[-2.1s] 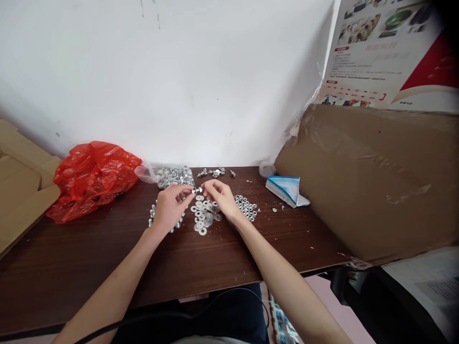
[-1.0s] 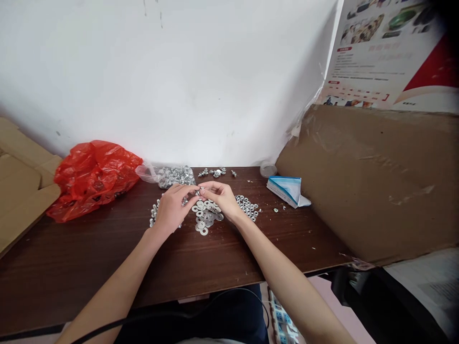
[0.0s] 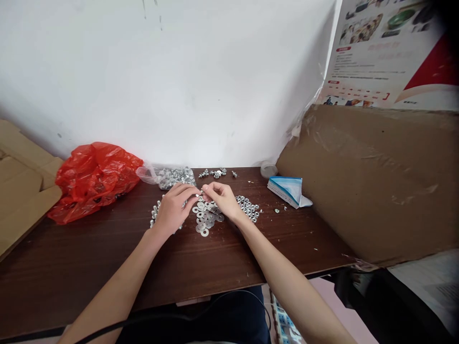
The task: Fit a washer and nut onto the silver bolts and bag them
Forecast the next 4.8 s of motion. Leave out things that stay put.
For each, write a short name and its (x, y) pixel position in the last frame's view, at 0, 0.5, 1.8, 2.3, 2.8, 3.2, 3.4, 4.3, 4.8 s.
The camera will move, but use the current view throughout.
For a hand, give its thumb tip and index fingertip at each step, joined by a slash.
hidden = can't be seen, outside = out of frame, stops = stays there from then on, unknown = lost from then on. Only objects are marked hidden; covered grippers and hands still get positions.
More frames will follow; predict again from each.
right hand: (203, 185)/(203, 196) (209, 181)/(209, 199) (201, 195)/(201, 189) (200, 197)/(201, 190) stops

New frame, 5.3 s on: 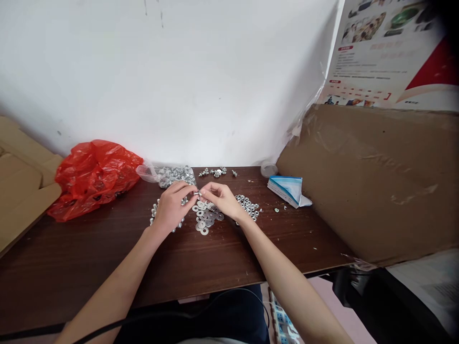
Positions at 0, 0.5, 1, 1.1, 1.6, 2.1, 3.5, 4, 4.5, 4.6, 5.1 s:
silver bolt with washer and nut: (199, 193) (200, 193) (200, 193) (199, 192) (199, 193) (198, 193) (200, 191) (199, 192) (200, 192) (201, 192) (211, 189)
right hand: (200, 191)/(200, 197) (203, 186)/(205, 199) (203, 186)/(204, 201) (200, 190)/(203, 197) (200, 195)/(199, 192) (199, 194)/(200, 195) (205, 185)/(204, 191) (199, 194)/(199, 191) (201, 195)/(200, 189) (200, 196)/(200, 189) (214, 190)/(210, 186)

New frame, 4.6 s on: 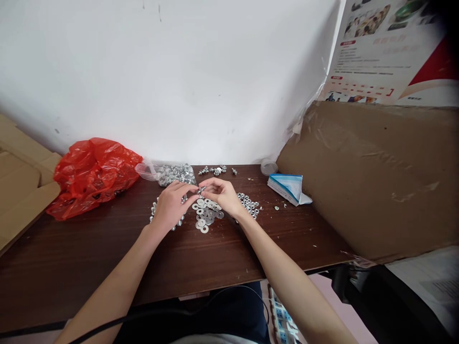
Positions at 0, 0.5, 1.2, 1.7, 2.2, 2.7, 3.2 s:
silver bolt with washer and nut: (201, 190) (211, 187) (209, 191) (210, 189) (206, 186) (209, 175) (209, 175)
left hand: (198, 194)/(198, 191) (194, 192)/(197, 192) (198, 196)/(200, 199) (195, 194)/(198, 196) (195, 195)/(197, 197) (195, 195)/(198, 198) (188, 199)/(192, 192)
right hand: (200, 195)/(199, 187) (213, 188)/(210, 185) (213, 190)/(208, 189) (220, 188)/(211, 190) (216, 190)/(208, 190) (212, 191)/(204, 187) (204, 199)/(201, 192)

